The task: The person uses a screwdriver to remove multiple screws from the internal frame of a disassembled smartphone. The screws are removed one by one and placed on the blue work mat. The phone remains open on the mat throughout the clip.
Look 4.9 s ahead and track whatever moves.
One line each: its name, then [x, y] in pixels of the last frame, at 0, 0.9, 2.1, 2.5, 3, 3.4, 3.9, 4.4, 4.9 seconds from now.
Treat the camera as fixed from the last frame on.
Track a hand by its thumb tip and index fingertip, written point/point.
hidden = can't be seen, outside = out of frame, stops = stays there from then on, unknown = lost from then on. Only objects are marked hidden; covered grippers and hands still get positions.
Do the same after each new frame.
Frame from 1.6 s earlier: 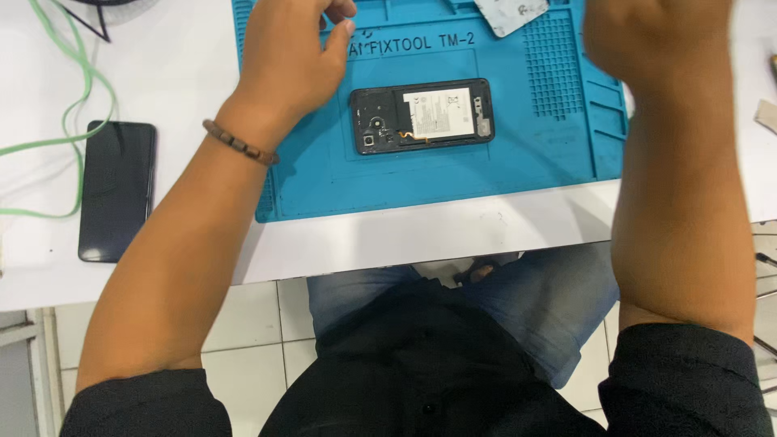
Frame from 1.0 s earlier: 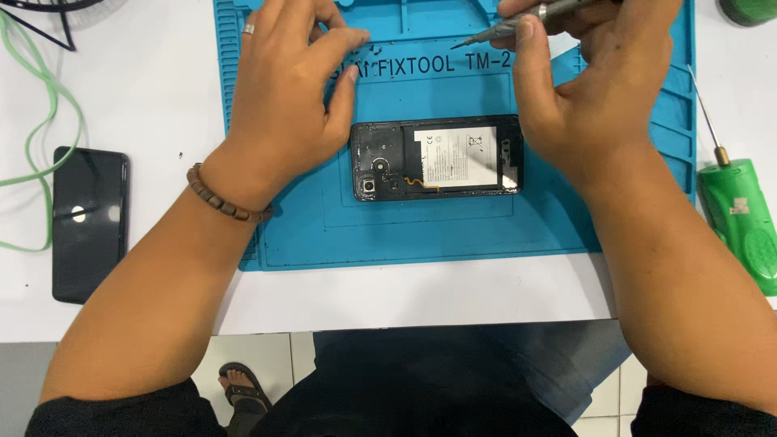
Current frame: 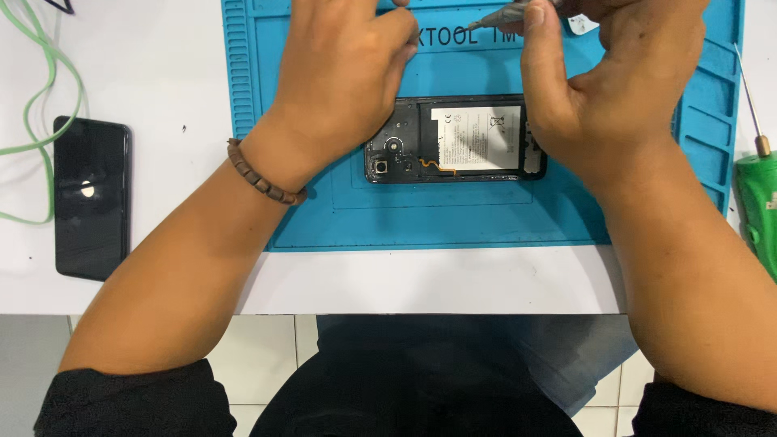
silver precision screwdriver: [522, 13] [546, 6] hidden hidden [576, 30] [569, 32] [548, 64] stops
opened smartphone with white battery: [454, 138] [454, 138] [454, 138] [451, 138] [434, 141] stops
tiny black screw: hidden [433, 48] hidden hidden [507, 98] [504, 99] hidden hidden hidden
left hand: [404, 36]/[397, 45] [419, 42]/outside [469, 155]/[451, 34] [423, 192]/[441, 94] [403, 197]/[422, 106] [406, 193]/[422, 106] [416, 197]/[441, 107] stops
right hand: [536, 2]/outside outside unknown

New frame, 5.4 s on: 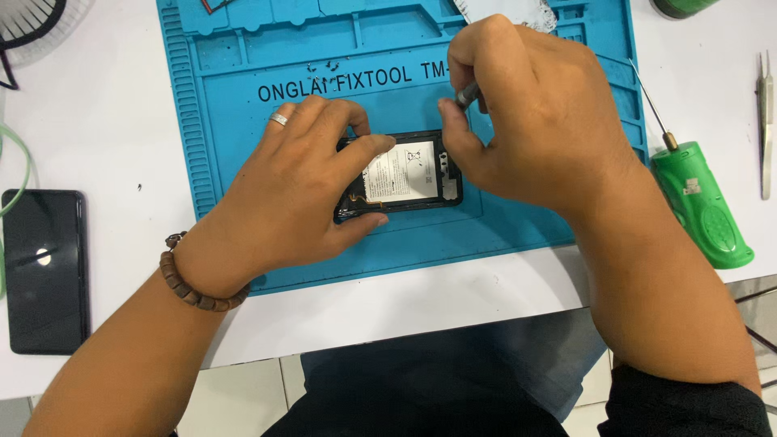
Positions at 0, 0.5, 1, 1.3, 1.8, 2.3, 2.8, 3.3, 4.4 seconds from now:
silver precision screwdriver: [469, 93] [468, 96] [470, 95] [472, 92] [464, 97] [512, 51] [525, 82] [512, 86] [502, 62]
tiny black screw: hidden hidden hidden hidden hidden hidden [372, 128] [364, 129] [448, 130]
left hand: [382, 222]/[388, 140] [383, 222]/[386, 141] [383, 224]/[389, 141] [386, 225]/[383, 133] [348, 79]/[342, 70] [346, 59]/[349, 63] [354, 123]/[333, 71] [355, 127]/[334, 80] [396, 225]/[397, 139]
right hand: [456, 98]/[466, 74] [444, 91]/[463, 71] [442, 87]/[469, 73] [466, 111]/[469, 77] [447, 101]/[457, 69] [468, 60]/[504, 43] [502, 69]/[614, 46] [484, 75]/[602, 56] [486, 90]/[497, 50]

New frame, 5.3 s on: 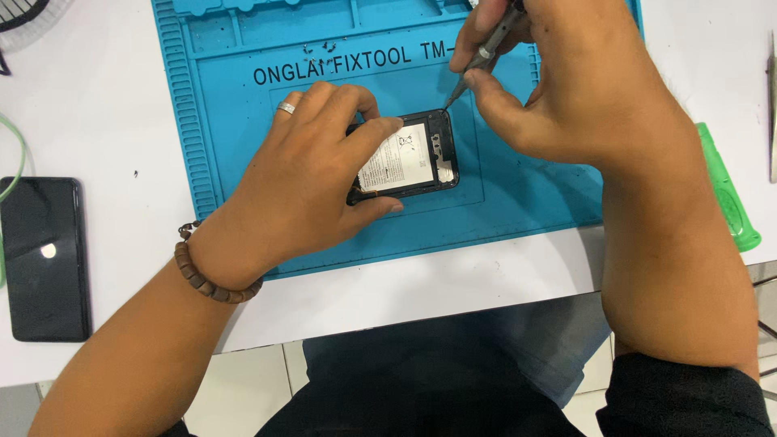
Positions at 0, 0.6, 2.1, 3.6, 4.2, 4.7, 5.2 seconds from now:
silver precision screwdriver: [493, 44] [484, 60] [476, 80] [471, 75] [470, 78] [491, 54] [526, 64]
left hand: [394, 212]/[396, 124] [393, 211]/[397, 123] [393, 215]/[395, 131] [355, 70]/[344, 50] [334, 60]/[327, 66] [346, 51]/[339, 61] [344, 105]/[326, 51]
right hand: [481, 72]/[485, 33] [483, 85]/[478, 49] [450, 70]/[475, 53] [467, 93]/[463, 45] [441, 85]/[464, 46] [453, 65]/[495, 34] [504, 48]/[620, 26]

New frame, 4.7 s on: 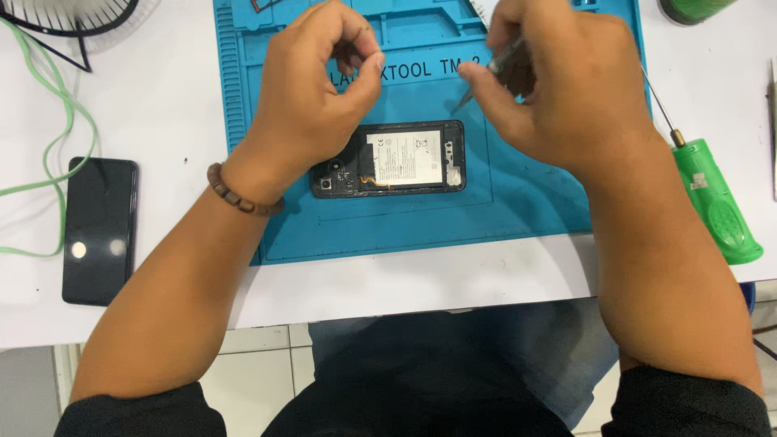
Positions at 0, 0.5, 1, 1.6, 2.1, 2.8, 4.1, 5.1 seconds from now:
silver precision screwdriver: [500, 63] [520, 56] [513, 64] [510, 67] [521, 52] [486, 74] [469, 110] [465, 107]
tiny black screw: hidden [384, 101] [385, 101] [386, 99] [442, 104] [451, 127] hidden hidden
left hand: [376, 55]/[369, 63] [371, 95]/[359, 52] [377, 97]/[365, 56] [376, 94]/[357, 55] [421, 146]/[397, 48] [411, 197]/[417, 129] [416, 189]/[446, 145] [371, 65]/[364, 58]
right hand: [466, 73]/[503, 46] [503, 45]/[592, 24] [488, 54]/[591, 33] [481, 69]/[580, 44] [492, 62]/[534, 30] [477, 101]/[474, 70] [451, 98]/[476, 90] [471, 113]/[468, 83]

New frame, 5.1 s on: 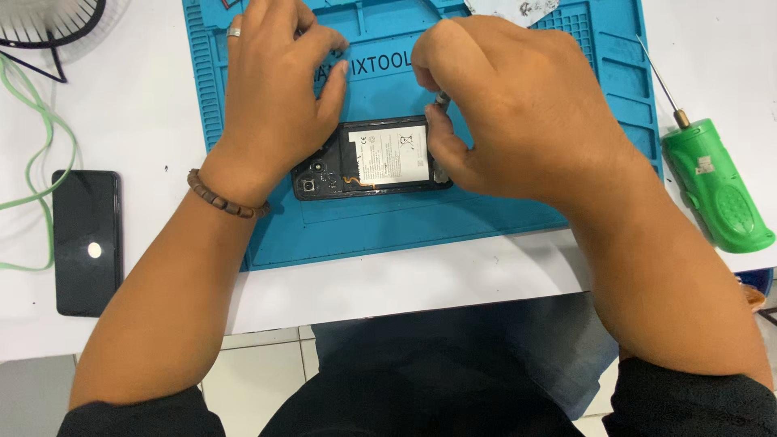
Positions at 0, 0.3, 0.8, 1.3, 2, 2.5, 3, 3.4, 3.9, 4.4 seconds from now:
silver precision screwdriver: [442, 100] [443, 101] [438, 105] [448, 95] [445, 95] [461, 63] [463, 47] [464, 32] [474, 36] [475, 36]
left hand: [346, 58]/[337, 51] [347, 62]/[341, 55] [361, 79]/[359, 52] [345, 63]/[334, 63] [340, 56]/[333, 55] [343, 56]/[334, 66] unknown
right hand: [451, 105]/[442, 75] [418, 109]/[440, 71] [443, 110]/[427, 78] [429, 93]/[438, 65] [432, 100]/[433, 66] [443, 83]/[444, 47] unknown

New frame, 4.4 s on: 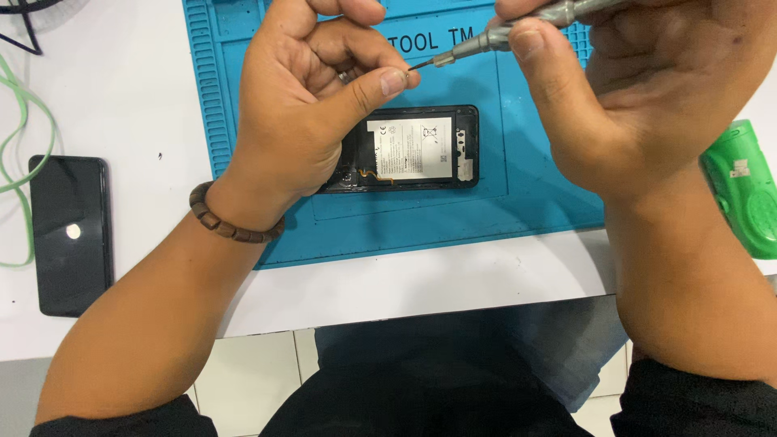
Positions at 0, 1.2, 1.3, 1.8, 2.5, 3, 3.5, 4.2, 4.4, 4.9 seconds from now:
silver precision screwdriver: [534, 24] [532, 33] [533, 31] [539, 24] [526, 39] [506, 51] [492, 68] [484, 75] stops
opened smartphone with white battery: [393, 149] [393, 149] [393, 149] [393, 149] [375, 138] [373, 134] [373, 135] stops
tiny black screw: [409, 69] [403, 73] [405, 73] [420, 86] [462, 113] [453, 116] hidden hidden hidden hidden
left hand: [400, 75]/[369, 20] [397, 75]/[365, 20] [398, 76]/[367, 21] [428, 108]/[397, 20] [398, 187]/[404, 100] [396, 185]/[406, 91] [399, 189]/[406, 90] [339, 53]/[337, 44] [373, 59]/[369, 43] [332, 47]/[345, 31]
right hand: [522, 12]/outside [487, 34]/[590, 16] [487, 29]/[592, 12] [498, 20]/outside [505, 67]/[507, 31] [491, 76]/[493, 46] [462, 88]/[488, 46] [477, 100]/[467, 55] [443, 82]/[479, 42] [444, 95]/[470, 37]

